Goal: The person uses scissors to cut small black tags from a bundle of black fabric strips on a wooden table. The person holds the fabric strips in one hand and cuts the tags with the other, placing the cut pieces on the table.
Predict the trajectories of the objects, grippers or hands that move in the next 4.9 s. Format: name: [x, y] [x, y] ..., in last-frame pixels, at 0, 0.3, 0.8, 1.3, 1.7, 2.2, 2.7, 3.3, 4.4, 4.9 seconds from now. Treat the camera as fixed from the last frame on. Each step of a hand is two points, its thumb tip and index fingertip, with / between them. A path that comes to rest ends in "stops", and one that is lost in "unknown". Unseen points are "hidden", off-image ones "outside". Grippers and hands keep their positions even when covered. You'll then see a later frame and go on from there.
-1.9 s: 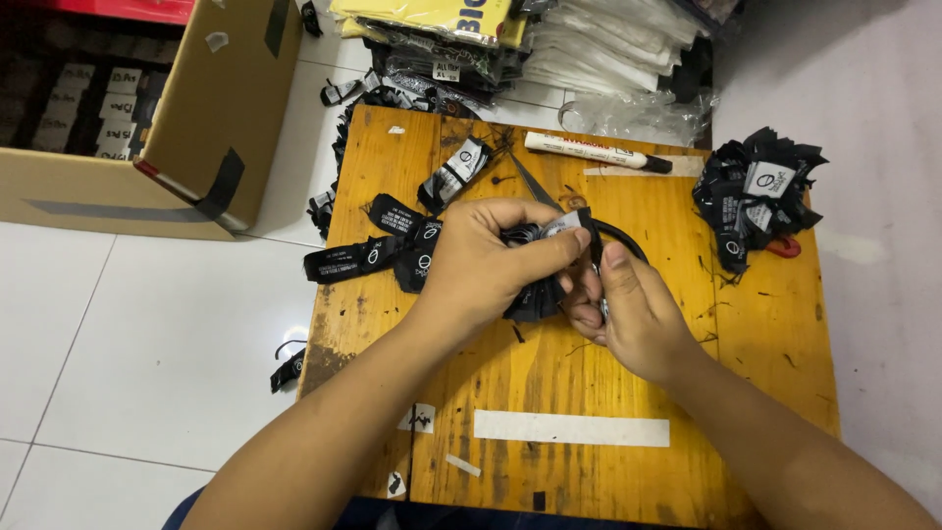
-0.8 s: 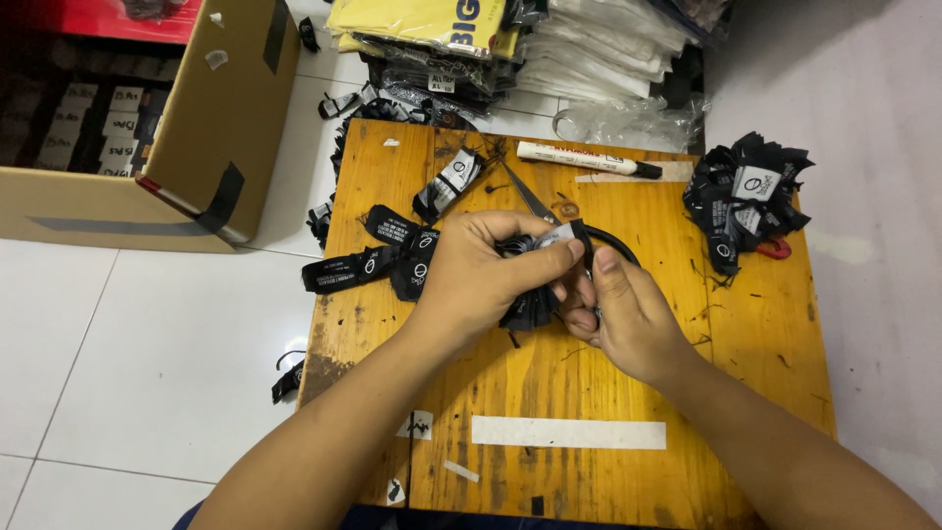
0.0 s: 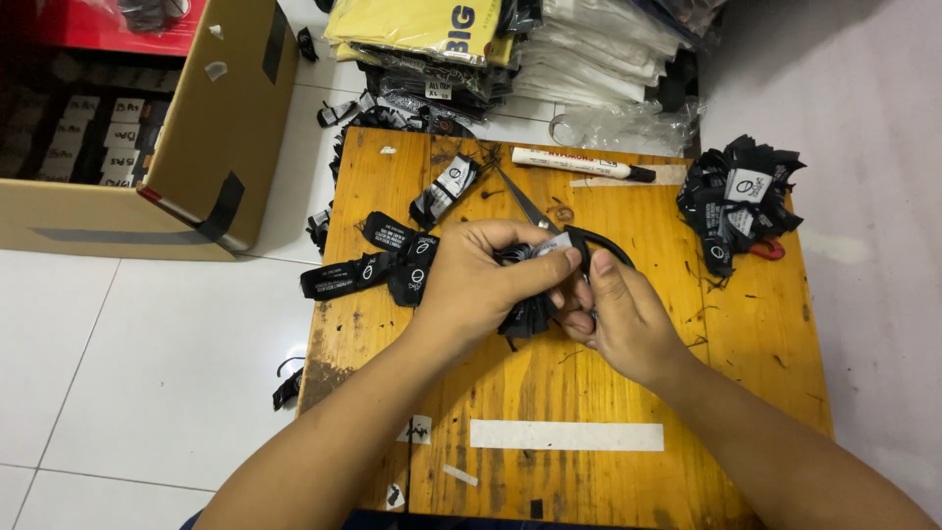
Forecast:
bundle of black fabric labels: [527, 286] [527, 286] [528, 289] [528, 290] [528, 290] [529, 291] [530, 291] [530, 292] [548, 260] [544, 264]
small black thread snips: [587, 277] [587, 277] [589, 277] [589, 278] [591, 278] [590, 279] [591, 278] [593, 278] [640, 293] [660, 252]
left hand: [579, 260]/[574, 249] [580, 260]/[575, 251] [583, 265]/[573, 253] [580, 265]/[573, 255] [584, 264]/[576, 256] [582, 266]/[574, 257] [582, 266]/[574, 258] [584, 270]/[579, 261] [541, 241]/[563, 184] [561, 254]/[548, 159]
right hand: [605, 249]/[580, 303] [603, 250]/[582, 307] [606, 248]/[586, 304] [603, 247]/[589, 305] [605, 247]/[588, 306] [605, 247]/[588, 306] [606, 246]/[589, 308] [608, 244]/[592, 306] [586, 272]/[580, 268] [595, 244]/[605, 238]

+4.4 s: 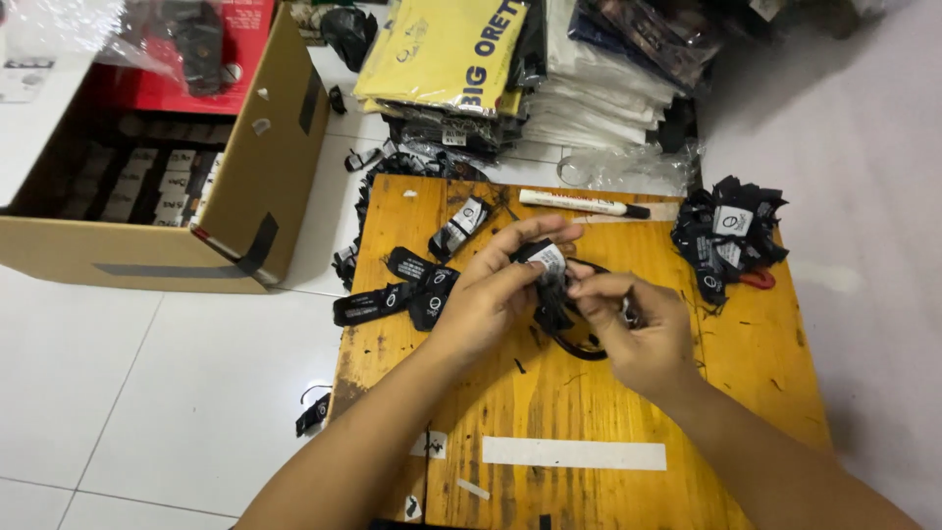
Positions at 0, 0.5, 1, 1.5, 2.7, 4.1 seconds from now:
bundle of black fabric labels: [548, 283] [544, 287] [554, 299] [556, 302] [549, 301] [543, 308]
small black thread snips: [629, 311] [645, 275] [635, 276] [639, 279] [647, 277] [647, 265]
left hand: [541, 266]/[559, 217] [559, 277]/[546, 197] [562, 264]/[552, 214] [569, 274]/[579, 256] [574, 287]/[578, 287] [579, 294]/[584, 288]
right hand: [581, 293]/[576, 289] [588, 268]/[598, 264] [581, 272]/[587, 263] [590, 270]/[592, 263] [598, 278]/[586, 266] [601, 269]/[588, 264]

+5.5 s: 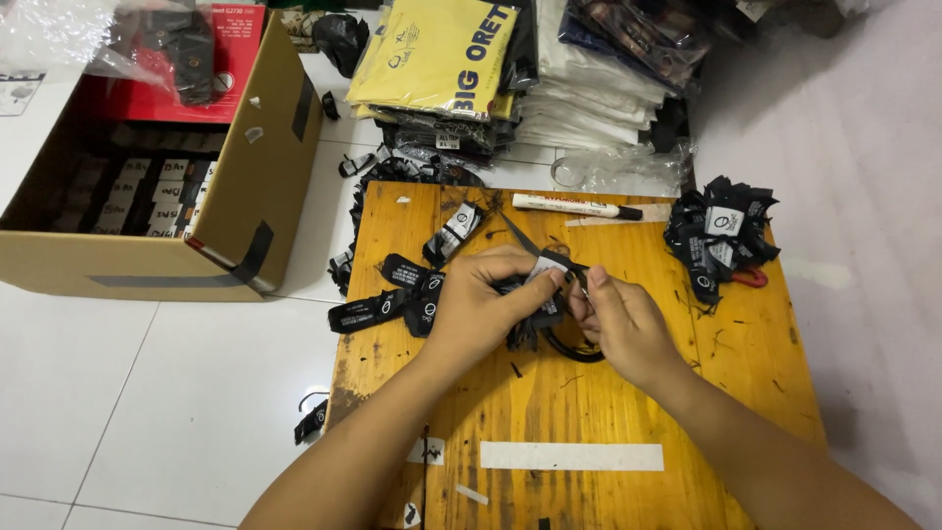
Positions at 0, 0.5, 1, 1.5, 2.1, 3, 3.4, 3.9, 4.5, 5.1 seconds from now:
bundle of black fabric labels: [533, 300] [532, 301] [533, 301] [532, 301] [532, 302] [534, 330] [533, 330] [534, 328] [533, 314] [533, 295]
small black thread snips: [583, 289] [581, 288] [582, 288] [582, 287] [580, 287] [581, 301] [580, 301] [582, 299] [627, 290] [608, 322]
left hand: [565, 278]/[563, 276] [562, 280]/[564, 278] [562, 281]/[563, 279] [560, 279]/[563, 279] [563, 281]/[564, 278] [568, 306]/[575, 307] [572, 306]/[577, 307] [574, 305]/[578, 307] [570, 279]/[575, 284] [536, 275]/[532, 205]
right hand: [601, 264]/[572, 319] [596, 261]/[586, 321] [597, 259]/[589, 319] [595, 258]/[589, 320] [595, 258]/[589, 320] [588, 271]/[583, 339] [588, 274]/[583, 342] [595, 268]/[587, 341] [569, 289]/[569, 276] [561, 314]/[559, 325]

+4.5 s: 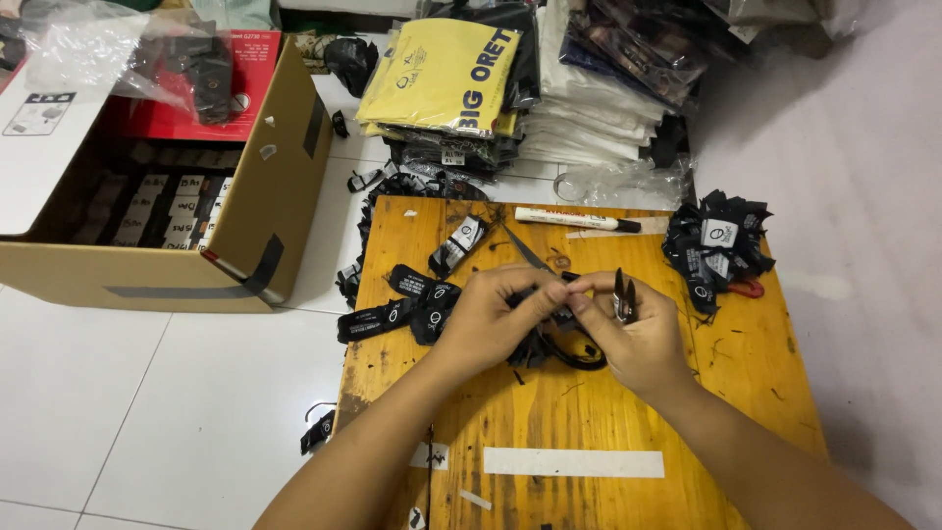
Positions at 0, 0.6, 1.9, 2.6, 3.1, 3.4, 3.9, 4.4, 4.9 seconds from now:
bundle of black fabric labels: [534, 321] [534, 303] [563, 327] [548, 334] [544, 343] [540, 338] [521, 311] [530, 315] [533, 320]
small black thread snips: [624, 299] [606, 329] [630, 308] [628, 285] [623, 285] [621, 286] [606, 299] [581, 300] [579, 305]
left hand: [568, 287]/[574, 293] [537, 284]/[533, 218] [581, 305]/[588, 301] [567, 314]/[559, 328] [570, 330]/[568, 332] [571, 325]/[571, 321] [550, 288]/[558, 285] [559, 292]/[567, 281] [570, 302]/[578, 287]
right hand: [568, 298]/[568, 286] [561, 322]/[559, 332] [576, 307]/[581, 299] [601, 287]/[576, 287] [581, 295]/[575, 291] [578, 293]/[572, 288] [626, 265]/[577, 318] [594, 282]/[573, 345] [587, 283]/[568, 345]

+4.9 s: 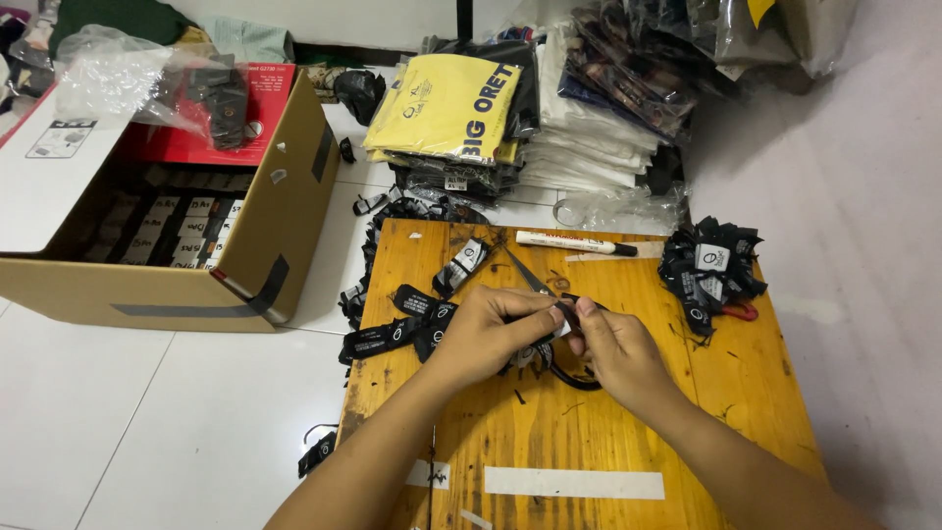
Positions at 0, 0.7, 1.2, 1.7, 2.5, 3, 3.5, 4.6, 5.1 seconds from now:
bundle of black fabric labels: [533, 337] [533, 338] [533, 337] [532, 339] [532, 340] [530, 331] [545, 324] [551, 320] [562, 345]
small black thread snips: [577, 324] [577, 325] [577, 325] [576, 326] [576, 327] [612, 318] [618, 328] [627, 313] [631, 322]
left hand: [568, 320]/[575, 306] [569, 321]/[577, 306] [568, 321]/[577, 308] [570, 324]/[579, 310] [565, 322]/[575, 308] [554, 303]/[561, 306] [534, 314]/[564, 288] [536, 291]/[553, 268] [585, 348]/[592, 336]
right hand: [584, 303]/[567, 363] [583, 299]/[575, 365] [584, 297]/[576, 364] [582, 297]/[578, 364] [582, 296]/[578, 363] [567, 324]/[569, 309] [573, 316]/[570, 313] [580, 307]/[584, 303] [583, 318]/[584, 312]

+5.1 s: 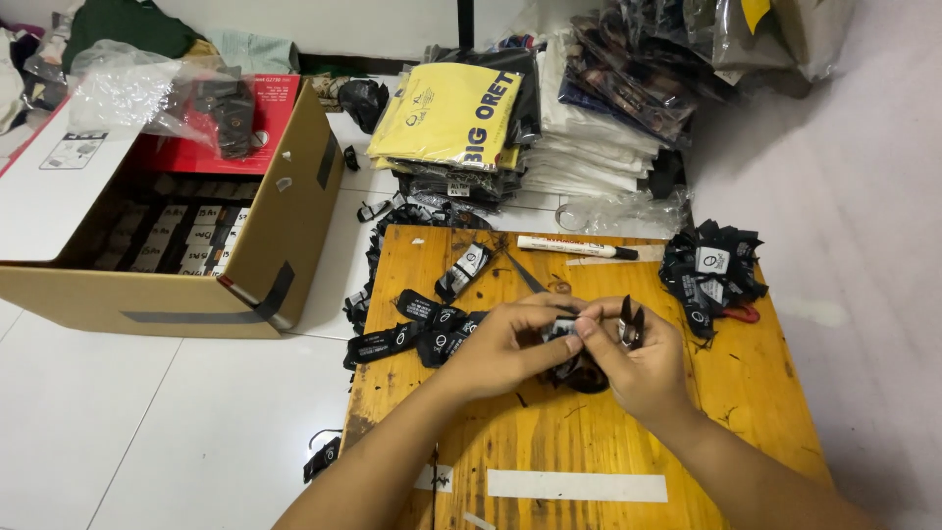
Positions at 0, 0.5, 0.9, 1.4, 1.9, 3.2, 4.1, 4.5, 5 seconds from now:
bundle of black fabric labels: [562, 347] [558, 348] [557, 349] [533, 330] stops
small black thread snips: [630, 324] [624, 319] [624, 317] [628, 299] [622, 312] [620, 306] [616, 304] [619, 304] [577, 324]
left hand: [585, 350]/[592, 338] [569, 322]/[589, 324] [569, 351]/[583, 340] [552, 316]/[549, 340] [561, 328]/[564, 333] [565, 335]/[569, 335] [559, 331]/[568, 330] [555, 323]/[560, 322] [565, 319]/[569, 319]
right hand: [583, 320]/[584, 314] [575, 316]/[577, 312] [576, 315]/[577, 309] [603, 307]/[585, 310] [573, 323]/[574, 307] [588, 314]/[575, 307] [587, 323]/[578, 317] [615, 298]/[582, 309] [593, 300]/[571, 356]

